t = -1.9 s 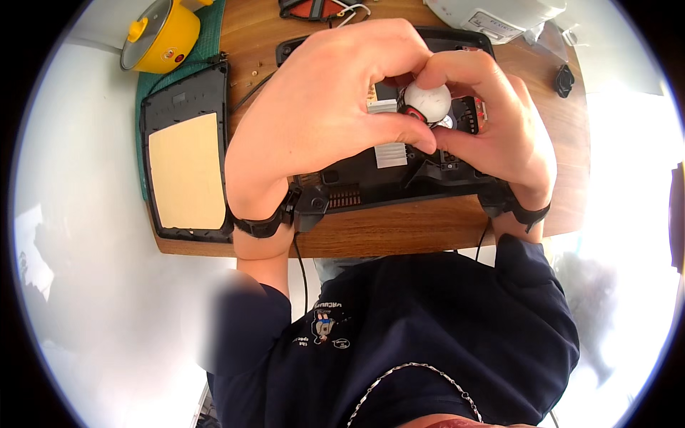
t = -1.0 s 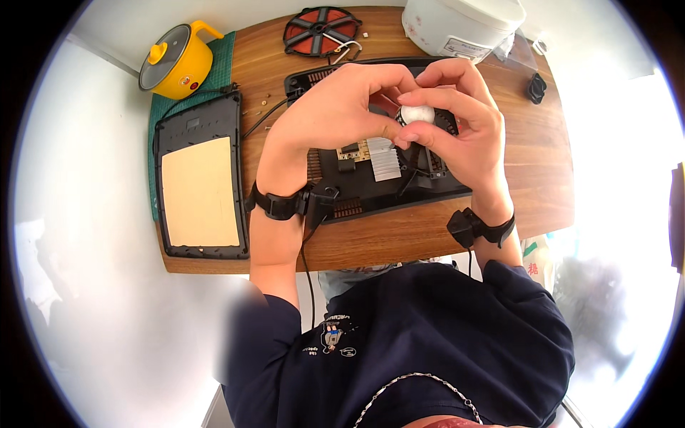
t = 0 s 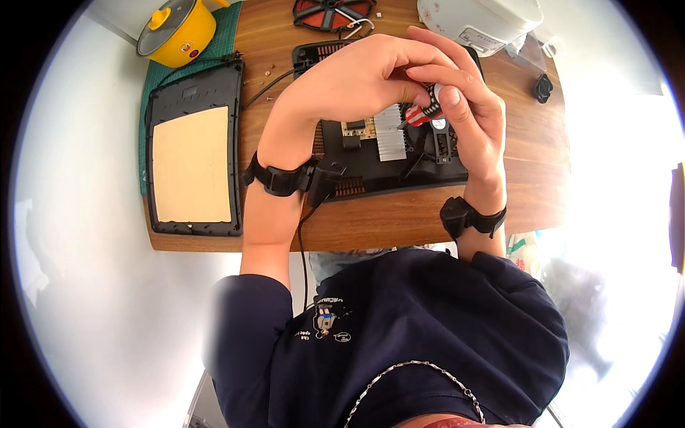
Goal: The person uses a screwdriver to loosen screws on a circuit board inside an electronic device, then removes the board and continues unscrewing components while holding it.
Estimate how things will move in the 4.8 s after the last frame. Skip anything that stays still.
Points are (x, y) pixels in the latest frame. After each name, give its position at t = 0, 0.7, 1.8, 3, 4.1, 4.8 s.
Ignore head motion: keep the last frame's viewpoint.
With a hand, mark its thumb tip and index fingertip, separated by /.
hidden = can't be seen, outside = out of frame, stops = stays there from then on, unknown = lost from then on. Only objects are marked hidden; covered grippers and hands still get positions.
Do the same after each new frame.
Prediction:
red and white stars-and-stripes screwdriver: (424, 109) (443, 110) (446, 117) (432, 95) (437, 101) (436, 92)
left hand: (426, 103)/(454, 83) (433, 117)/(452, 91) (447, 138)/(466, 102) (427, 119)/(459, 63) (432, 126)/(454, 71) (424, 120)/(450, 76)
right hand: (442, 90)/(413, 76) (456, 36)/(416, 53) (456, 40)/(426, 62) (428, 103)/(447, 63) (449, 105)/(458, 61) (458, 105)/(458, 57)

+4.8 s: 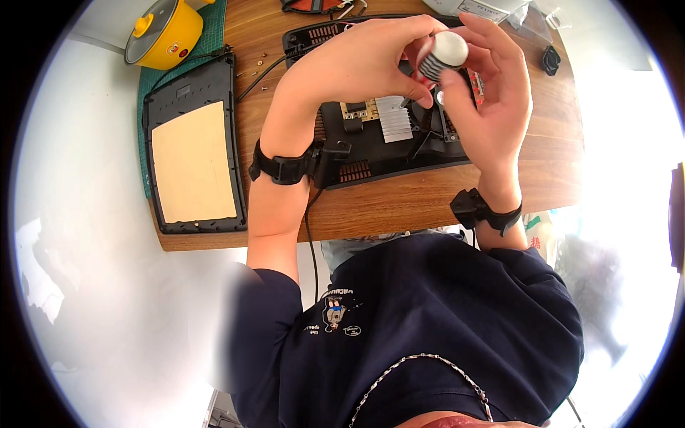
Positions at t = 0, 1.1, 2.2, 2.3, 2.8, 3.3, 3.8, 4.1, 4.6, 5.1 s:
red and white stars-and-stripes screwdriver: (437, 63) (437, 72) (498, 83) (500, 86) (487, 93) (482, 93) (478, 95) stops
left hand: (427, 93)/(451, 45) (403, 98)/(418, 73) (396, 98)/(403, 99) (395, 101)/(403, 101) (390, 106)/(397, 103) (393, 104)/(395, 103) (386, 103)/(393, 102) (384, 100)/(394, 100) (384, 100)/(393, 100) (384, 82)/(388, 78)
right hand: (462, 76)/(457, 23) (444, 75)/(457, 26) (519, 83)/(534, 51) (520, 86)/(536, 54) (507, 95)/(523, 77) (507, 97)/(518, 81) (504, 98)/(515, 82) (503, 97)/(511, 83) stops

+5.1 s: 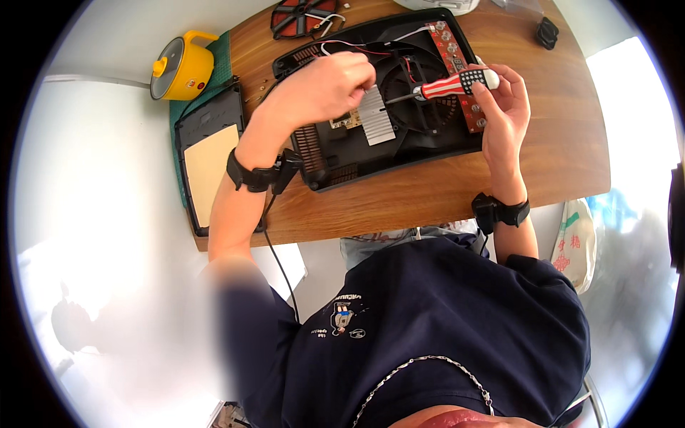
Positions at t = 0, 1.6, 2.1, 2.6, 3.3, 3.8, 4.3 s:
red and white stars-and-stripes screwdriver: (452, 85) (417, 87) (350, 100) (341, 94) (323, 91) (322, 97) (322, 90)
left hand: (360, 88)/(362, 85) (341, 100)/(341, 92) (341, 108)/(347, 101) (333, 110)/(336, 102) (338, 121)/(341, 85) (340, 125)/(340, 89) (337, 118)/(340, 90)
right hand: (477, 83)/(488, 66) (444, 88)/(462, 50) (366, 107)/(364, 67) (338, 107)/(314, 75) (314, 102)/(293, 81) (308, 102)/(286, 77) (314, 99)/(291, 73)

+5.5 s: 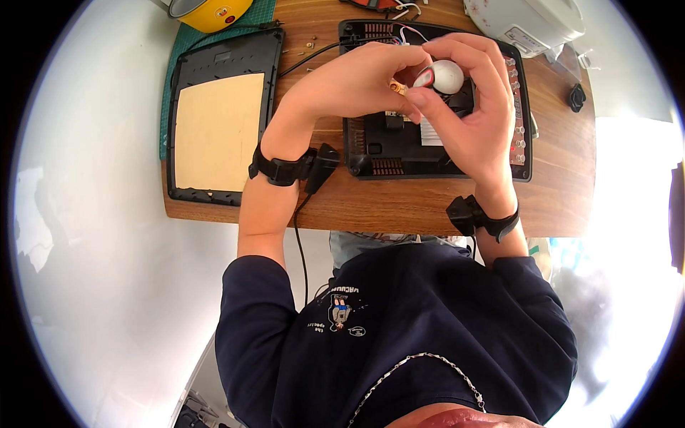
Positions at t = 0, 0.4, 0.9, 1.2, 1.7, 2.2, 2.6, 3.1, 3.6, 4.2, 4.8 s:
red and white stars-and-stripes screwdriver: (432, 78) (430, 69) (435, 76) (438, 75) (439, 74) (439, 73) (433, 73) (440, 78) (446, 82) (467, 90) (477, 93)
left hand: (420, 112)/(429, 77) (416, 107)/(429, 78) (426, 111)/(429, 79) (417, 110)/(422, 80) (422, 106)/(419, 82) (423, 111)/(421, 86) (420, 113)/(418, 89) (419, 115)/(417, 89) (397, 100)/(397, 96) (385, 105)/(386, 99) (382, 99)/(387, 83)
right hand: (428, 84)/(433, 44) (431, 81)/(445, 35) (430, 83)/(449, 34) (425, 83)/(446, 35) (430, 83)/(441, 39) (427, 88)/(442, 41) (435, 86)/(445, 41) (439, 81)/(456, 42) (449, 81)/(464, 48) (488, 80)/(497, 62) (507, 87)/(512, 72)

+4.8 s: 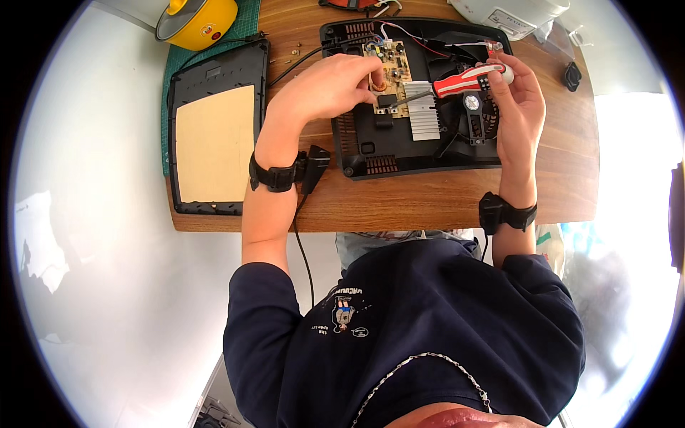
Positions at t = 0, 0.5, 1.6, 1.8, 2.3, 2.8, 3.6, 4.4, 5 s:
red and white stars-and-stripes screwdriver: (464, 81) (480, 69) (485, 70) (487, 65) (464, 43) (515, 75) (508, 92) (489, 97) (485, 96)
left hand: (370, 99)/(374, 82) (382, 91)/(388, 70) (286, 57)/(290, 51) (290, 49)/(291, 41) (358, 43)/(353, 30) (378, 64)/(372, 49) (381, 80)/(379, 73) (388, 97)/(384, 84) unknown
right hand: (493, 71)/(497, 56) (519, 65)/(522, 50) (526, 71)/(528, 56) (525, 65)/(528, 49) (485, 40)/(495, 16) (550, 76)/(557, 61) (516, 90)/(533, 69) (492, 93)/(503, 71) (481, 95)/(493, 72)

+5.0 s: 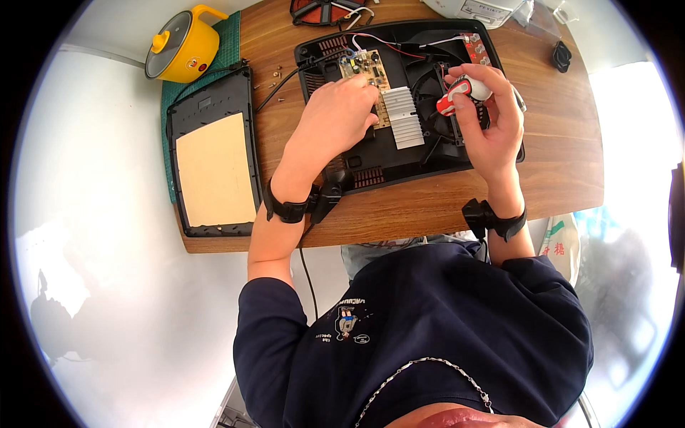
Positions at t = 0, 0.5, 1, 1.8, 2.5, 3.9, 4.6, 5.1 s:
red and white stars-and-stripes screwdriver: (458, 94) (473, 57) hidden hidden hidden hidden hidden hidden
thin wire with white connector: (358, 36) (358, 36) (358, 36) (364, 37) (363, 39) (383, 31) hidden hidden
right hand: (455, 94)/(462, 68) (485, 46)/(486, 6) (388, 36)/(388, 34) (377, 41)/(375, 37) (375, 42)/(373, 39) (391, 28)/(392, 25) (369, 44)/(369, 39) (372, 43)/(371, 38)

